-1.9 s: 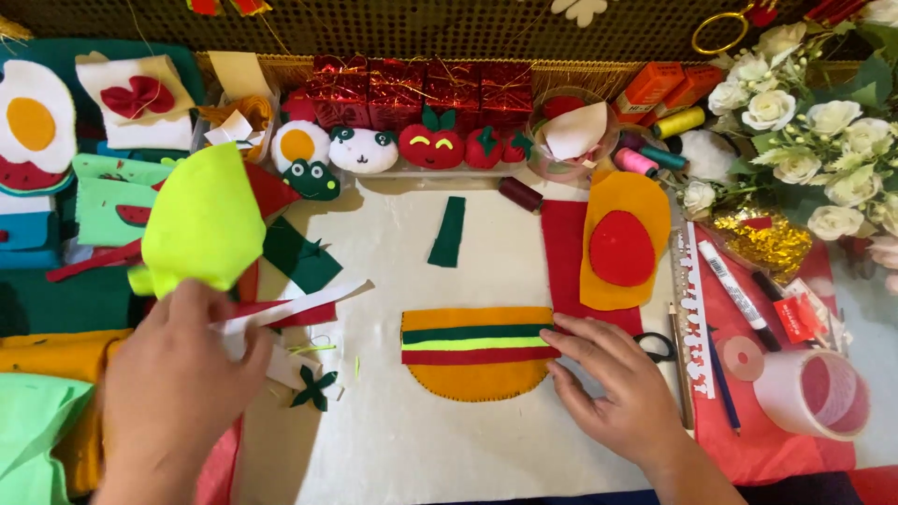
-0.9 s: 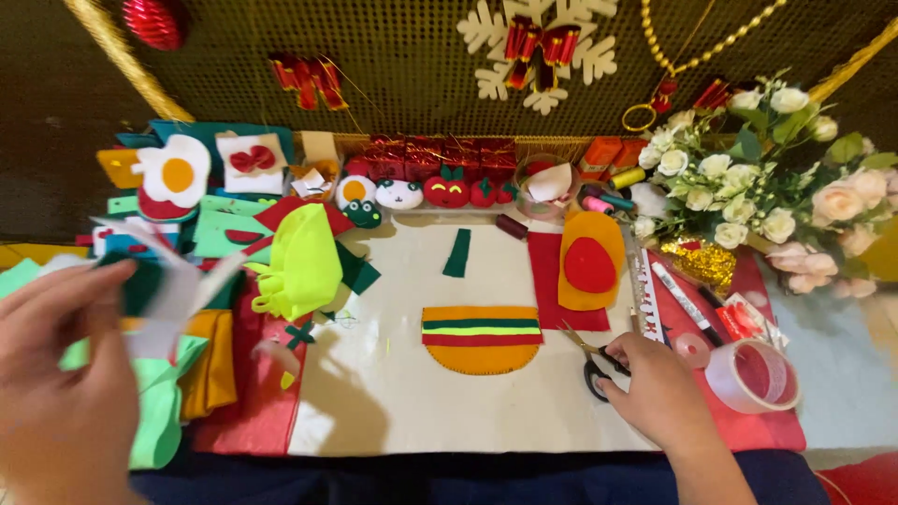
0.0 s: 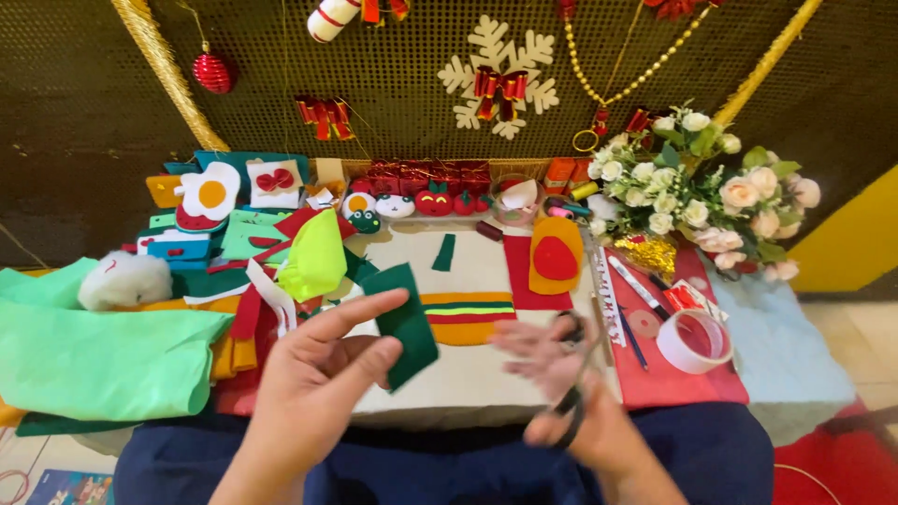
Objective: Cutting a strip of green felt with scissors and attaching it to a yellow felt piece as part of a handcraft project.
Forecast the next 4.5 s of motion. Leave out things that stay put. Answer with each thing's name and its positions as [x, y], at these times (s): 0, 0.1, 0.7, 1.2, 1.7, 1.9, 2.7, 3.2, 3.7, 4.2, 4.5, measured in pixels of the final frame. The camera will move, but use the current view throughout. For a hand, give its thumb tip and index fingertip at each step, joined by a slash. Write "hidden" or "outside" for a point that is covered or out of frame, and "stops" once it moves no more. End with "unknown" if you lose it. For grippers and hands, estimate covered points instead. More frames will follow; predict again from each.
black-handled scissors: [574, 379] [541, 407] [554, 426] [582, 451] [622, 393] [586, 327] [533, 405] [525, 421] [520, 431] [505, 458] [508, 462]
wide dark green felt piece: [401, 325] [434, 350] [435, 368] [449, 393] [490, 406] [480, 401] [465, 376] [428, 348] [424, 347] [406, 342] [415, 345]
left hand: [395, 347]/[402, 299] [429, 371]/[428, 295] [419, 365]/[392, 286] [464, 405]/[361, 321] [489, 414]/[416, 302] [483, 404]/[415, 303] [414, 392]/[401, 369] [448, 396]/[413, 319] [444, 397]/[416, 326] [448, 411]/[400, 326] [456, 419]/[407, 332]
right hand: [526, 415]/[540, 339] [484, 462]/[508, 368] [500, 443]/[529, 405] [494, 454]/[559, 403] [555, 367]/[610, 365] [576, 341]/[628, 302] [482, 410]/[526, 383] [473, 440]/[519, 398] [465, 448]/[510, 411] [481, 498]/[498, 490] [478, 493]/[505, 489]

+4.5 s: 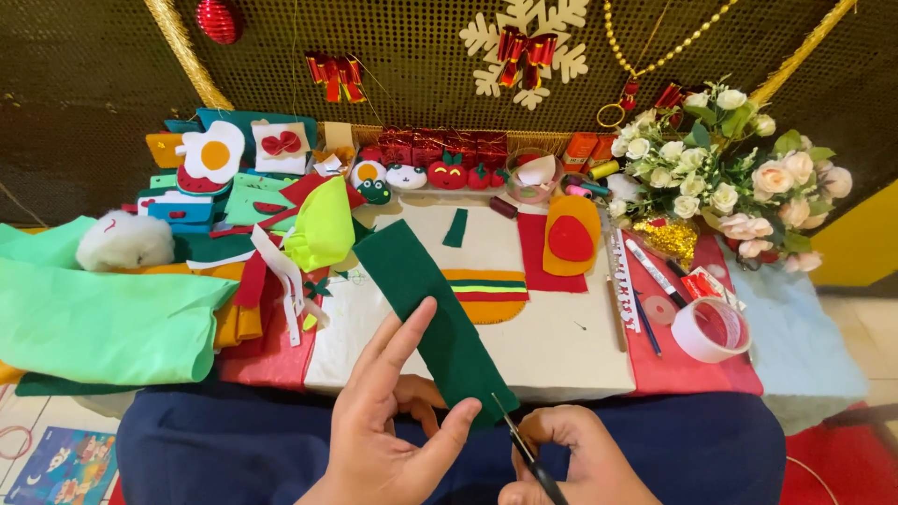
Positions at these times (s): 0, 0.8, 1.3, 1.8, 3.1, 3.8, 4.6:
wide dark green felt piece: [436, 324] [433, 324] [441, 331] [441, 339] [450, 352] [457, 357] [456, 360]
left hand: [474, 403]/[425, 309] [472, 402]/[425, 310] [480, 409]/[434, 316] [477, 406]/[437, 322] [481, 407]/[440, 332] [484, 409]/[445, 334] [470, 395]/[447, 335]

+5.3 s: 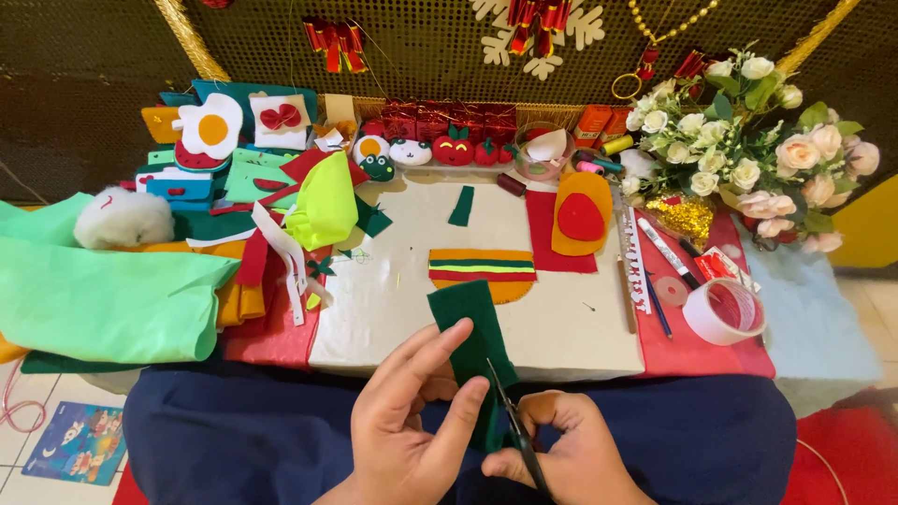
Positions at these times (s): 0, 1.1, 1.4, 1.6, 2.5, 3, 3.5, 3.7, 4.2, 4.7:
black-handled scissors: [518, 429] [524, 426] [516, 421] [521, 422] [524, 417] [526, 416] [525, 414] [528, 413] [525, 411] [519, 409]
wide dark green felt piece: [474, 353] [482, 357] [476, 355] [487, 361] [494, 366] [497, 369] [496, 367] [499, 371] [495, 368] [489, 371]
left hand: [480, 381]/[460, 324] [490, 392]/[464, 329] [484, 381]/[458, 325] [494, 390]/[468, 333] [505, 402]/[483, 346] [509, 405]/[489, 352] [508, 408]/[492, 353] [511, 413]/[495, 357] [511, 411]/[481, 371] [488, 389]/[489, 334]
right hand: [487, 462]/[535, 454] [489, 449]/[518, 445] [486, 449]/[532, 452] [488, 447]/[458, 392] [493, 442]/[471, 411] [493, 434]/[464, 399] [490, 432]/[461, 404] [495, 430]/[471, 408] [494, 432]/[479, 422] [493, 432]/[520, 439]

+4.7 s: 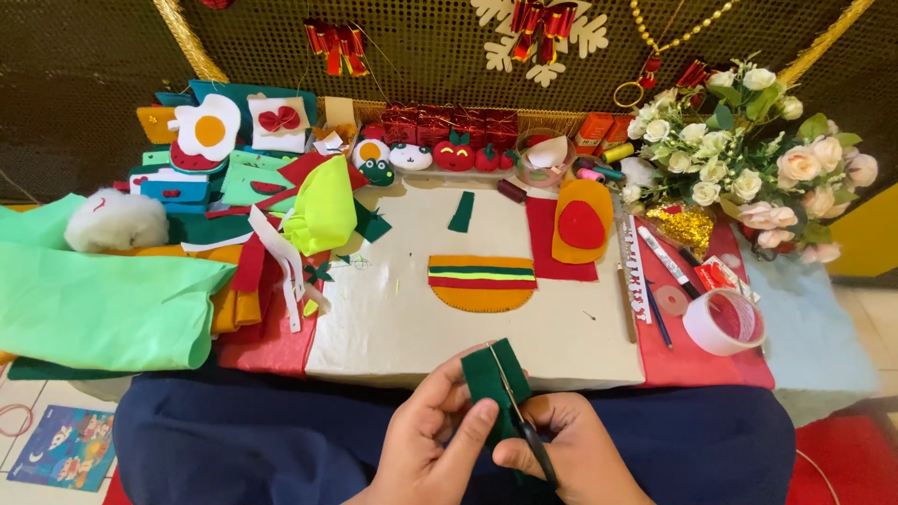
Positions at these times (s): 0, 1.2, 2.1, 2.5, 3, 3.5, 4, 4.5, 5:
black-handled scissors: [522, 422] [550, 385] [568, 399] [558, 422] [527, 447] [527, 446] [529, 443] [539, 425] [589, 422]
wide dark green felt piece: [497, 390] [439, 373] [303, 250] stops
narrow dark green felt strip: hidden [484, 360] [484, 335] [465, 333] [479, 352] [483, 354] [486, 355] [487, 357] [471, 344]
left hand: [493, 405]/[492, 347] [435, 327]/[422, 285] [491, 367]/[489, 302] [480, 376]/[462, 299] [497, 387]/[476, 310] [503, 391]/[481, 312] [507, 396]/[487, 320] [507, 398]/[483, 320] [502, 401]/[478, 318]
right hand: [496, 447]/[522, 453] [504, 398]/[542, 370] [511, 415]/[557, 378] [519, 451]/[518, 405] [490, 472]/[529, 447] [492, 471]/[531, 449] [489, 466]/[534, 446] [509, 459]/[534, 443] [524, 428]/[567, 395]

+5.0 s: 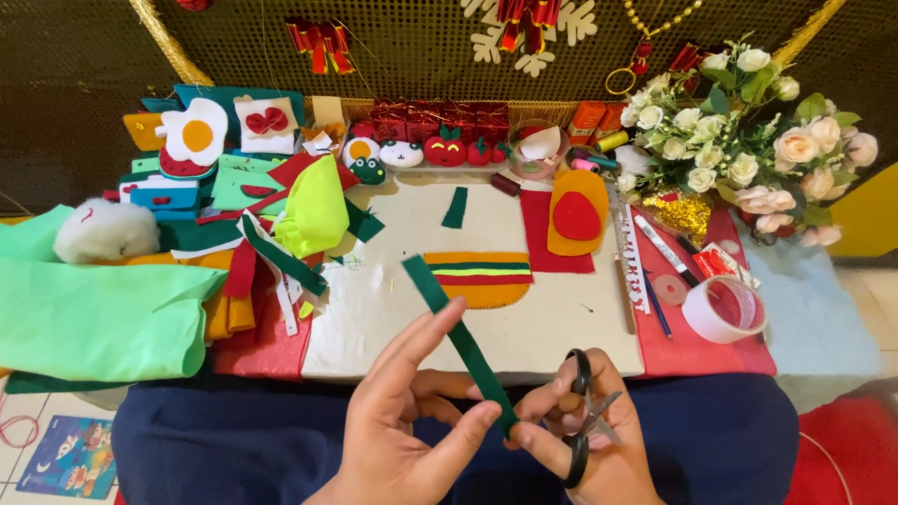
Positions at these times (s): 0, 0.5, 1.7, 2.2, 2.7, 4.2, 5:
black-handled scissors: [585, 418] [535, 438] [524, 436] [601, 405] [617, 382] [556, 285] [555, 284]
narrow dark green felt strip: [462, 344] [457, 345] [441, 340] [487, 357] [474, 346] [481, 284] [480, 286]
left hand: [494, 402]/[466, 318] [485, 397]/[459, 318] [478, 397]/[449, 319] [490, 418]/[493, 341] [432, 347]/[426, 308] [437, 282]/[422, 272] [432, 282]/[418, 271]
right hand: [519, 427]/[562, 392] [495, 470]/[523, 449] [485, 472]/[550, 465] [528, 413]/[580, 376] [558, 392]/[596, 352] [531, 298]/[563, 276] [530, 300]/[561, 274]

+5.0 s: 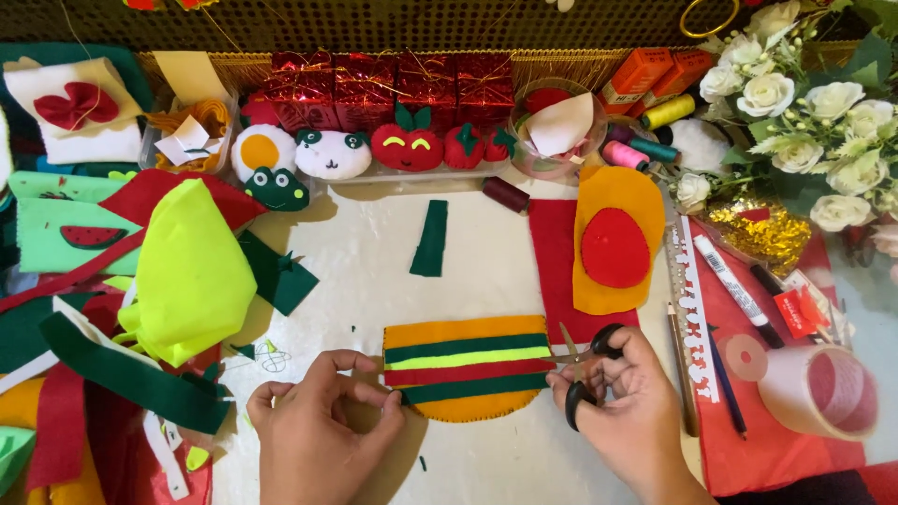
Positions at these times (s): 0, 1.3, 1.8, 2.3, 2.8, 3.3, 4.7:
black-handled scissors: [584, 368] [572, 375] [576, 368] [557, 428] [639, 421] [628, 429] [628, 417]
left hand: [400, 393]/[376, 372] [395, 393]/[401, 371] [381, 384]/[400, 381] [383, 388]/[407, 383] [384, 384]/[407, 383] stops
right hand: [546, 391]/[592, 351] [559, 393]/[581, 357] [554, 384]/[586, 349] [550, 432]/[561, 400] [686, 454]/[632, 371] [708, 432]/[618, 387] [476, 408]/[484, 401]

